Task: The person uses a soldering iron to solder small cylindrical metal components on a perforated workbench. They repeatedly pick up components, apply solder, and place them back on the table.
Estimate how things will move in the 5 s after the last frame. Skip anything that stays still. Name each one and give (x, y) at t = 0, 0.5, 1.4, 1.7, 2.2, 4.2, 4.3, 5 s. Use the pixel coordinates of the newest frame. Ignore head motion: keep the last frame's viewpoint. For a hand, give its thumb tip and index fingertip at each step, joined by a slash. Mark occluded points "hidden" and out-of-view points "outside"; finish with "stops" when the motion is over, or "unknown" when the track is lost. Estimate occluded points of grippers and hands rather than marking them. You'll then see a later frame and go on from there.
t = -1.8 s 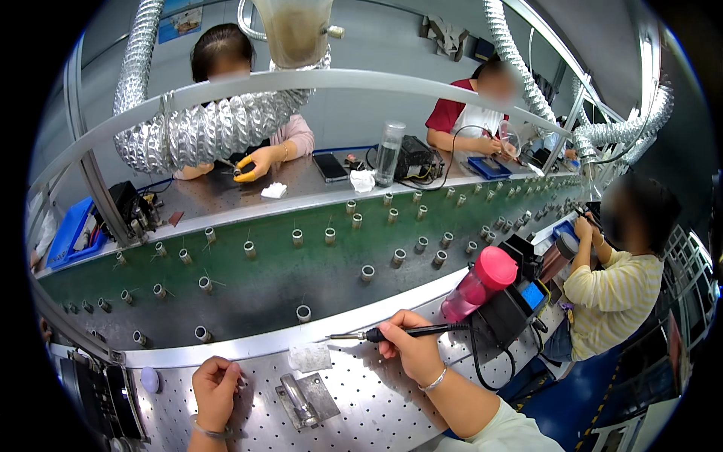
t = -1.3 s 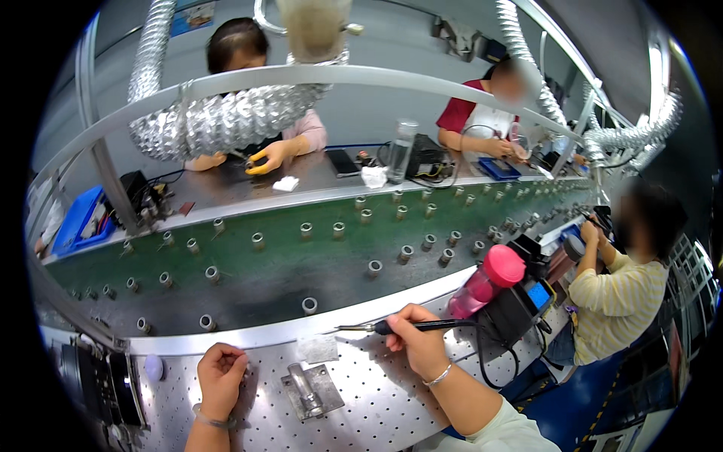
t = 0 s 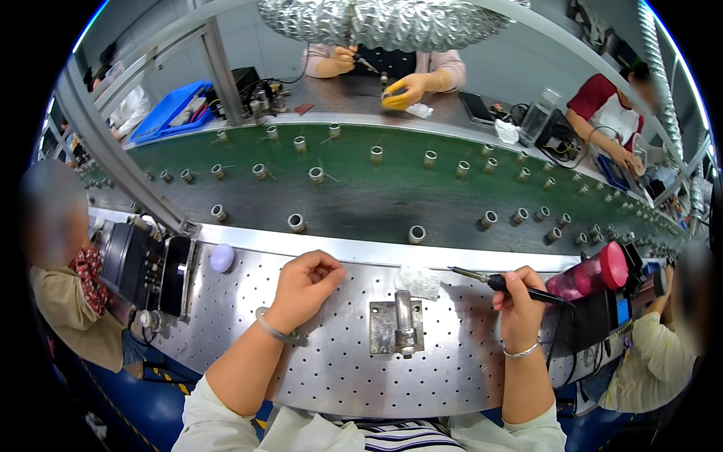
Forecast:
black soldering iron: (504, 285) (505, 285) (493, 281) (489, 284) stops
left hand: (341, 273)/(339, 271) (348, 273)/(346, 271) (330, 268)/(327, 270) (324, 264)/(320, 269) (324, 261)/(319, 268) (330, 267)/(327, 272) (330, 267)/(327, 272) (334, 275)/(328, 272)
right hand: (509, 272)/(508, 284) (514, 273)/(512, 284) (495, 271)/(495, 282) (489, 271)/(488, 284) stops

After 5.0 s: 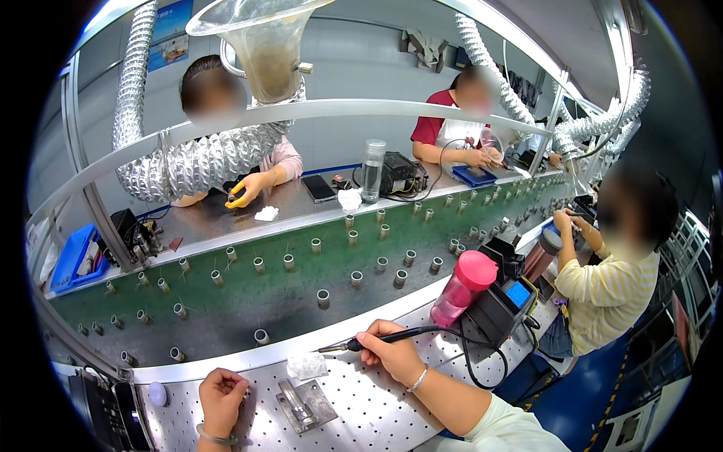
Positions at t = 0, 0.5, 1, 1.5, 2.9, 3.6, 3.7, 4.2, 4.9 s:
small metal cylinder with wire leads: (323, 298) (323, 298) (323, 298) (323, 298) (323, 298) (323, 298) (323, 298) (323, 298) (283, 359)
left hand: (245, 382)/(239, 381) (239, 378)/(235, 382) (241, 379)/(237, 382) (244, 382)/(237, 380) (239, 378)/(235, 380) (240, 380)/(237, 383) (237, 377)/(234, 380) (235, 359)/(232, 364) (275, 369)/(277, 358)
right hand: (359, 333)/(366, 343) (358, 336)/(365, 344) (357, 335)/(363, 343) (359, 336)/(364, 344) (357, 335)/(363, 344) (356, 335)/(361, 344) (355, 333)/(362, 342) (374, 327)/(380, 335) (375, 334)/(378, 340)

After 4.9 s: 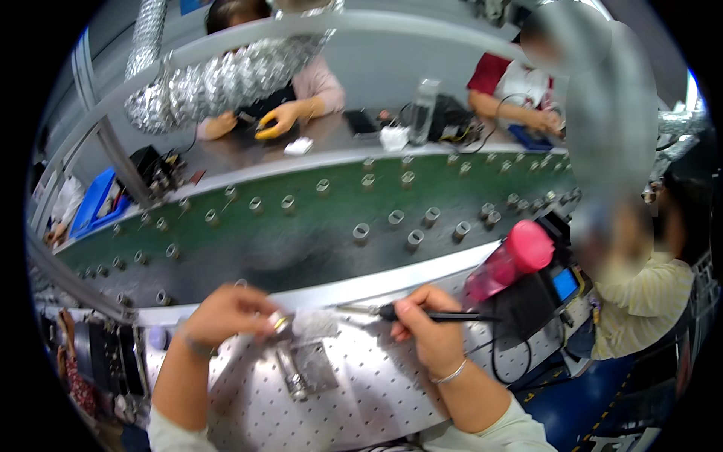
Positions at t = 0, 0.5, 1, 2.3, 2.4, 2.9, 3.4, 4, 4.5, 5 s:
black soldering iron: (399, 313) (389, 316) (391, 317) (367, 365) (367, 365) (367, 366) (368, 365) (375, 358) (365, 357) (368, 360)
small metal cylinder with wire leads: (279, 324) (275, 346) (287, 363) (287, 364) (288, 363) (288, 364) (279, 361) (283, 363) stops
left hand: (276, 326)/(282, 312) (275, 334)/(286, 332) (294, 363)/(319, 347) (288, 382)/(283, 368) (289, 383)/(282, 369) (288, 384)/(282, 370) (288, 367)/(301, 321) (286, 374)/(305, 318) stops
right hand: (398, 302)/(401, 310) (387, 305)/(390, 314) (391, 304)/(395, 311) (373, 363)/(379, 347) (372, 366)/(379, 349) (371, 376)/(380, 351) (370, 375)/(378, 351) (385, 356)/(388, 339) (372, 357)/(379, 338) (373, 363)/(378, 342)

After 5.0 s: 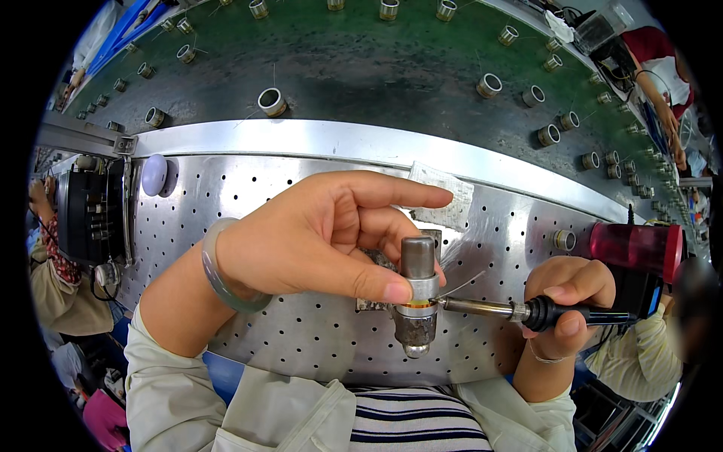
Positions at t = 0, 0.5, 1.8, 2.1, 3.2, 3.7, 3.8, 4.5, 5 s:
black soldering iron: (540, 313) (539, 317) (563, 279) (558, 287) (584, 290) (588, 302) (589, 310) (594, 293) (569, 284)
small metal cylinder with wire leads: (420, 293) (422, 293) (242, 44) (232, 45) (194, 50) stops
small metal cylinder with wire leads: (488, 86) (488, 86) (488, 86) (488, 86) (488, 86) (358, 30) (293, 29) (248, 41) (248, 41)
small metal cylinder with wire leads: (548, 134) (548, 134) (548, 134) (548, 134) (548, 134) (548, 134) (548, 134) (469, 147) (401, 225)
left hand: (402, 299)/(439, 198) (411, 305)/(442, 203) (263, 56)/(258, 37) (224, 41)/(213, 24) (491, 104)/(506, 56) (346, 48)/(351, 34) (296, 46)/(302, 26) (483, 159)/(469, 139) (415, 231)/(403, 214)
right hand: (558, 328)/(560, 289) (555, 332)/(561, 293) (591, 274)/(575, 263) (580, 281)/(568, 270) (601, 283)/(591, 276) (614, 299)/(597, 281) (614, 306)/(599, 288) (610, 290)/(603, 280) (598, 279)/(581, 268)

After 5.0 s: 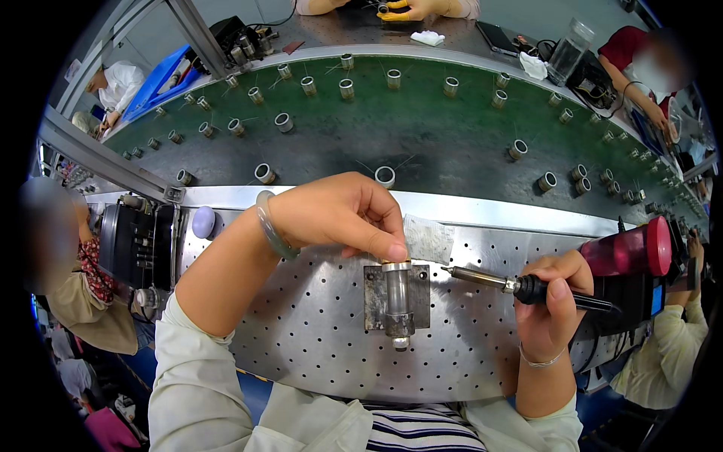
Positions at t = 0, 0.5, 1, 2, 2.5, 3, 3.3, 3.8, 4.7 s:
black soldering iron: (531, 289) (515, 302) (502, 316) (504, 320) (505, 321) (512, 315) (514, 312) (503, 313) (509, 320)
small metal cylinder with wire leads: (395, 261) (396, 294) (396, 290) (401, 295) (397, 293) (399, 296) (400, 298) (403, 298) (406, 300)
left hand: (399, 259)/(394, 252) (383, 295)/(414, 250) (390, 310)/(401, 273) (386, 323)/(388, 304) (393, 298)/(428, 248) (394, 316)/(430, 248) (386, 310)/(429, 247) (394, 306)/(427, 245) (401, 309)/(430, 248)
right hand: (555, 280)/(543, 276) (539, 292)/(529, 287) (527, 309)/(522, 299) (518, 328)/(523, 301) (514, 334)/(522, 305) (532, 322)/(531, 297) (536, 313)/(532, 290) (526, 316)/(522, 292) (517, 334)/(524, 303)

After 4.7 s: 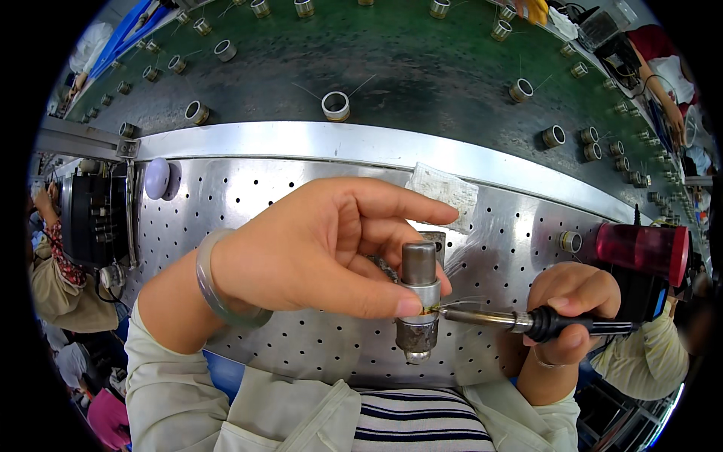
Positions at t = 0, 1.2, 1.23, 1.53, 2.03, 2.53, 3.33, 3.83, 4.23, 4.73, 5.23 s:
black soldering iron: (542, 323) (573, 285) (570, 285) (561, 288) (576, 295) (575, 298) (542, 309) (536, 319) stops
small metal cylinder with wire leads: (421, 298) (291, 31) (269, 27) (259, 34) (243, 46) stops
small metal cylinder with wire leads: (521, 90) (521, 90) (521, 90) (521, 90) (479, 91) (394, 231) (418, 300) stops
left hand: (413, 309)/(448, 214) (310, 52)/(311, 20) (293, 42)/(291, 17) (339, 36)/(339, 1) (462, 101)/(464, 86) (362, 224)/(395, 191) (408, 304)/(442, 237) (402, 315)/(411, 291) (393, 321)/(401, 301) (396, 320)/(403, 303) (409, 302)/(459, 225)
right hand: (552, 344)/(562, 303) (607, 285)/(587, 271) (603, 284)/(584, 271) (585, 282)/(576, 276) (598, 288)/(589, 282) (606, 292)/(589, 282) (562, 315)/(559, 289) (558, 334)/(557, 293) (558, 339)/(559, 297) (554, 340)/(559, 295) (548, 345)/(559, 300)

